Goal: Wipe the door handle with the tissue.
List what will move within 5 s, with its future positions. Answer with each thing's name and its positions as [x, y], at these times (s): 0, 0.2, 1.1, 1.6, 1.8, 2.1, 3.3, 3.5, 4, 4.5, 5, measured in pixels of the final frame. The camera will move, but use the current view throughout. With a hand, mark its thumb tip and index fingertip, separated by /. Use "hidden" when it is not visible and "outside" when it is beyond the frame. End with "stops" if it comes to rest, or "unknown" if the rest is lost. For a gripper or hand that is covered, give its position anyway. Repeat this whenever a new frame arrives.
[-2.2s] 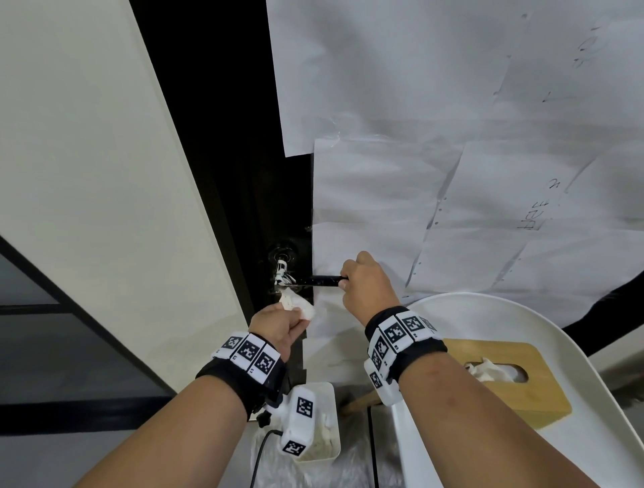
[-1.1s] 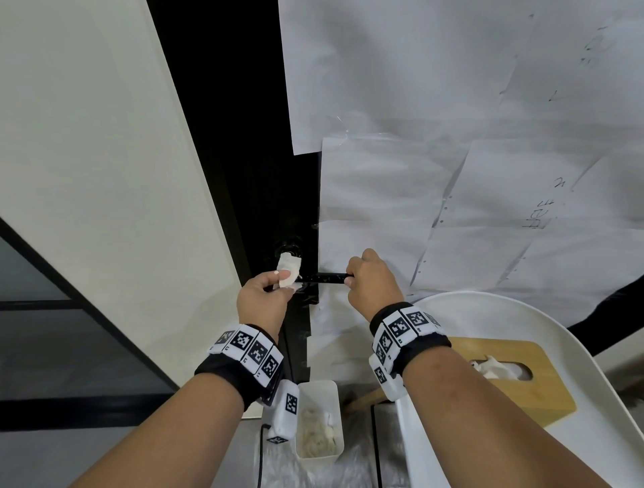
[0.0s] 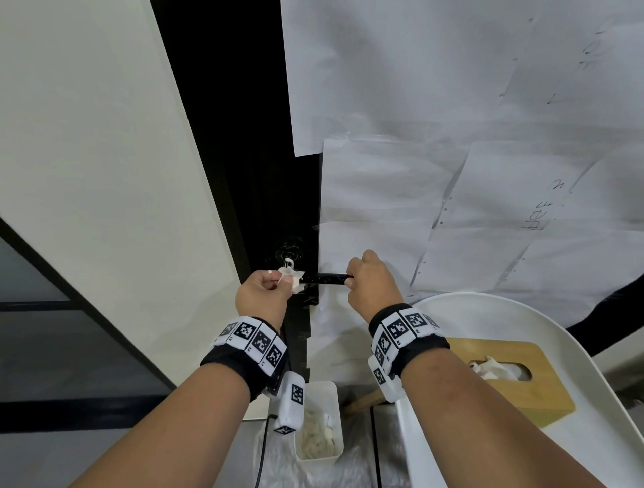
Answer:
crumpled white tissue: [292, 279] [286, 284] [295, 305] [299, 284] [296, 279] [281, 273] [292, 273] [289, 271] [282, 260] [297, 268] [282, 262]
left hand: [290, 274]/[283, 275] [271, 280]/[267, 271] [282, 299]/[291, 297] [298, 290]/[296, 283] [295, 283]/[287, 281] [278, 275]/[267, 266] [288, 291]/[277, 297] [285, 277]/[272, 289] [272, 264]/[275, 268] [293, 263]/[283, 267] [271, 258]/[270, 260]

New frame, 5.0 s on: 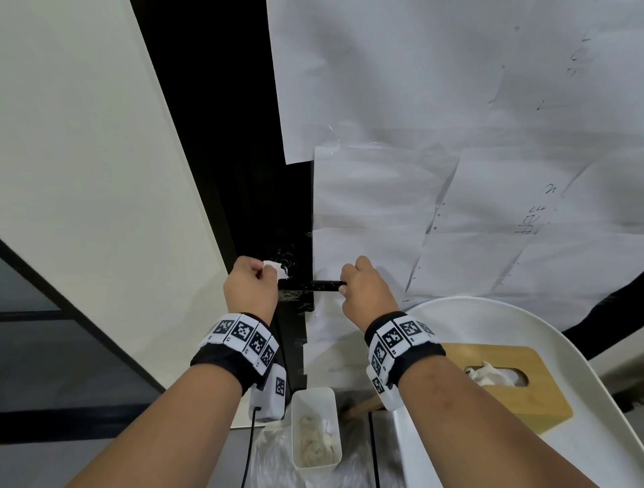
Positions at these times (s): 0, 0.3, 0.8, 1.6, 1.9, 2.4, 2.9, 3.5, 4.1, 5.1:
crumpled white tissue: [275, 270] [290, 272] [279, 274] [282, 278] [283, 260] [286, 273] [270, 285] [276, 268] [297, 279] [285, 267]
left hand: [264, 265]/[263, 268] [281, 263]/[283, 262] [261, 263]/[267, 264] [281, 276]/[278, 275] [274, 260]/[281, 252] [271, 272]/[289, 268] [269, 287]/[271, 283] [264, 265]/[273, 258] [281, 278]/[287, 274] [270, 272]/[284, 258]

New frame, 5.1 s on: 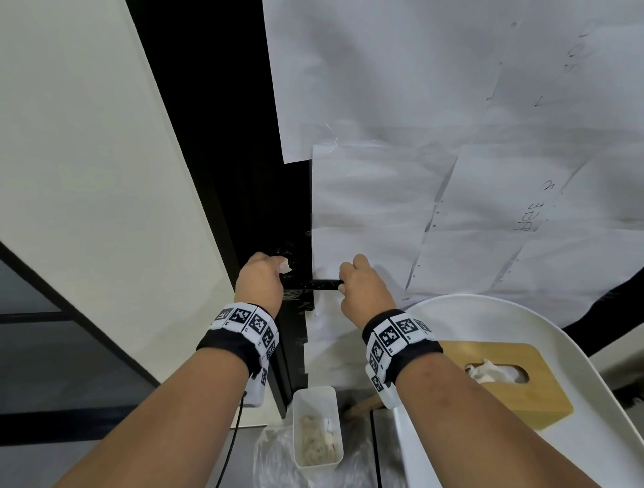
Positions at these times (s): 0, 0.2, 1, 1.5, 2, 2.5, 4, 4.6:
crumpled white tissue: [285, 267] [284, 269] [280, 299] [275, 294] [286, 290] [276, 278] [286, 271] [275, 271]
left hand: [270, 271]/[283, 257] [270, 271]/[285, 261] [273, 294]/[276, 296] [269, 290]/[273, 289] [282, 290]/[289, 285] [272, 271]/[276, 270] [243, 254]/[219, 243] [238, 249]/[218, 246]
right hand: [352, 287]/[346, 285] [351, 287]/[347, 285] [351, 288]/[347, 284] [350, 288]/[346, 283] [351, 288]/[345, 283] [352, 287]/[347, 286] [309, 283]/[292, 273] [299, 285]/[278, 266]

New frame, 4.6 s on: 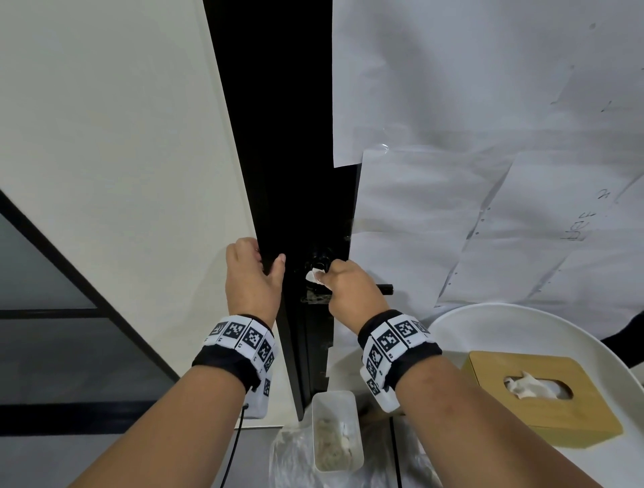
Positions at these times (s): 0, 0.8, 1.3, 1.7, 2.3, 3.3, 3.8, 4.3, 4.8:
crumpled white tissue: [314, 276] [328, 279] [344, 279] [328, 283] [316, 281] [341, 283] [391, 276] [340, 299] [328, 284]
right hand: [339, 291]/[316, 271] [350, 298]/[335, 289] [366, 301]/[352, 294] [352, 295]/[330, 280] [340, 291]/[323, 284] [368, 301]/[353, 294] [401, 302]/[392, 279] [335, 308]/[336, 299] [358, 302]/[341, 288]

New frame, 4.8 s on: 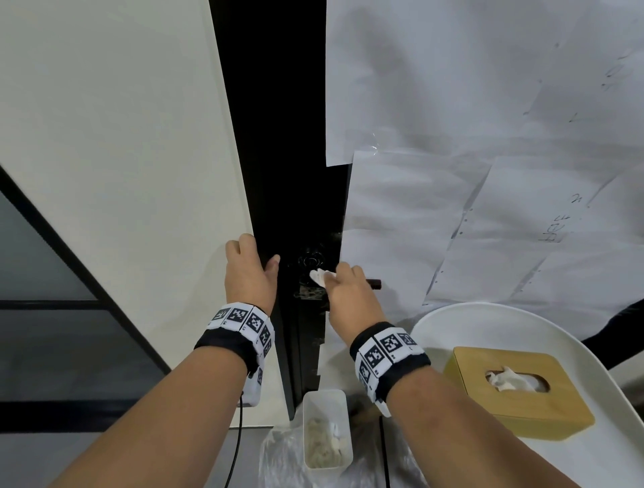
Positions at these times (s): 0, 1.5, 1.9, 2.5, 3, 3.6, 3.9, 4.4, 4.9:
crumpled white tissue: [319, 277] [304, 277] [312, 276] [323, 276] [325, 279] [323, 283] [326, 277] [306, 271] [303, 265]
left hand: [274, 256]/[256, 252] [274, 256]/[256, 253] [275, 256]/[257, 254] [275, 257]/[256, 249] [313, 277]/[316, 269] [313, 283]/[315, 288] [327, 280]/[319, 284] [301, 270]/[307, 286] [309, 259]/[304, 267]
right hand: [346, 294]/[331, 281] [327, 292]/[312, 277] [368, 293]/[356, 291] [348, 297]/[333, 283] [344, 296]/[330, 290] [364, 301]/[347, 289] stops

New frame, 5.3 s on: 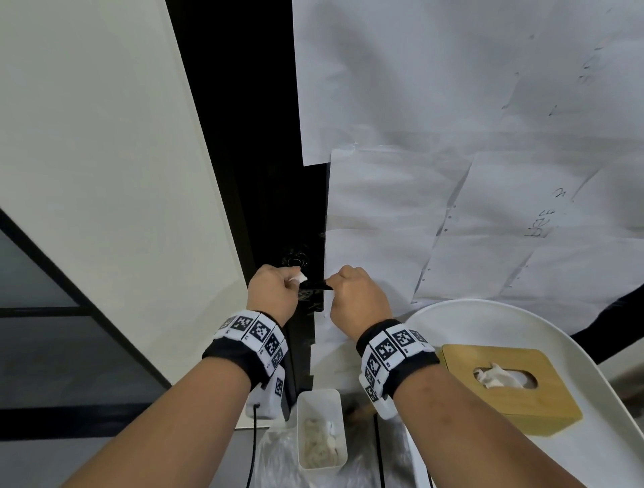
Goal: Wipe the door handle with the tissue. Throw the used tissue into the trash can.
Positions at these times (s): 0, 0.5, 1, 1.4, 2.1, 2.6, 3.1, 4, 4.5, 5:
crumpled white tissue: [298, 278] [297, 279] [289, 269] [305, 283] [308, 279] [308, 280] [344, 287] [342, 298] [329, 349] [319, 406]
left hand: [291, 277]/[296, 266] [294, 278]/[296, 272] [284, 268]/[287, 264] [298, 275]/[305, 276] [300, 280]/[301, 270] [297, 283]/[301, 270] [301, 279]/[303, 274] [337, 299]/[334, 296] [324, 348]/[323, 346] [318, 409]/[315, 406]
right hand: [345, 298]/[329, 288] [346, 296]/[328, 283] [347, 299]/[329, 285] [345, 300]/[330, 286] [328, 279]/[327, 270] [323, 292]/[321, 286] [363, 291]/[354, 287] [353, 305]/[351, 302] [341, 350]/[338, 350] [334, 407]/[327, 404]

